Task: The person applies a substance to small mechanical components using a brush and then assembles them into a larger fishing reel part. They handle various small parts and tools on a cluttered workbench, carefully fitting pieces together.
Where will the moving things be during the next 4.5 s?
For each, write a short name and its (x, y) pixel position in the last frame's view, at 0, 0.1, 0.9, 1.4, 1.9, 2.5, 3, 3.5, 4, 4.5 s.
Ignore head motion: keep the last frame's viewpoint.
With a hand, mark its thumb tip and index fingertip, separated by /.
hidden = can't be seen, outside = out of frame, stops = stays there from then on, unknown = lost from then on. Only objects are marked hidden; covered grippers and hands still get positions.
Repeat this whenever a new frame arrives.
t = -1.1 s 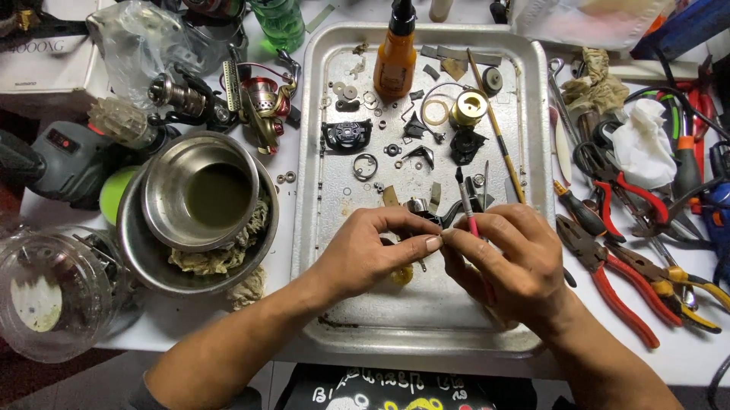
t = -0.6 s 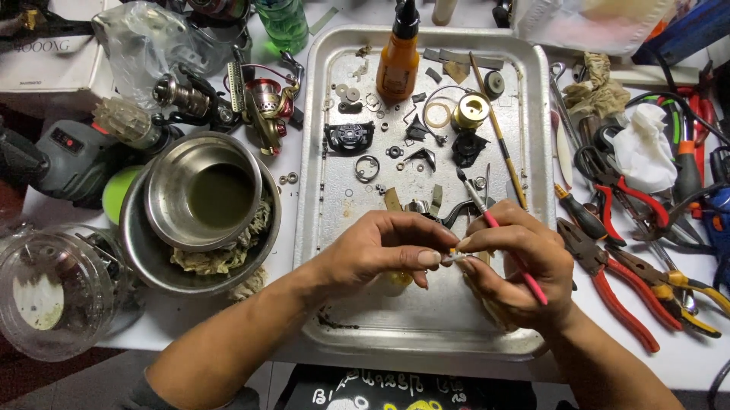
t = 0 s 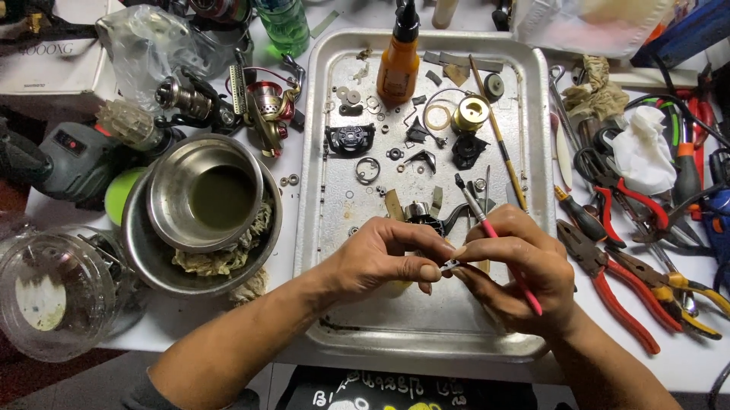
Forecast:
pink-handled small brush: (497, 244) (497, 245) (519, 279) (515, 275) (517, 279) (529, 286) (523, 289) (488, 249) (448, 310) (437, 317)
small silver metal reel part: (448, 266) (448, 266) (432, 231) (433, 233) (433, 235) (433, 237) (435, 240) (413, 213) (426, 222) hidden
left hand: (440, 275)/(455, 255) (441, 275)/(455, 255) (418, 243)/(435, 223) (422, 245)/(436, 227) (423, 247)/(437, 226) (423, 248)/(438, 229) (426, 250)/(439, 230) (405, 226)/(416, 204) (421, 238)/(427, 214) (430, 247)/(421, 219)
right hand: (454, 267)/(457, 255) (454, 264)/(458, 256) (514, 290)/(478, 252) (508, 286)/(473, 253) (509, 285)/(474, 252) (527, 289)/(484, 261) (518, 291)/(476, 269) (481, 321)/(464, 232) (436, 318)/(437, 309) (422, 328)/(442, 320)

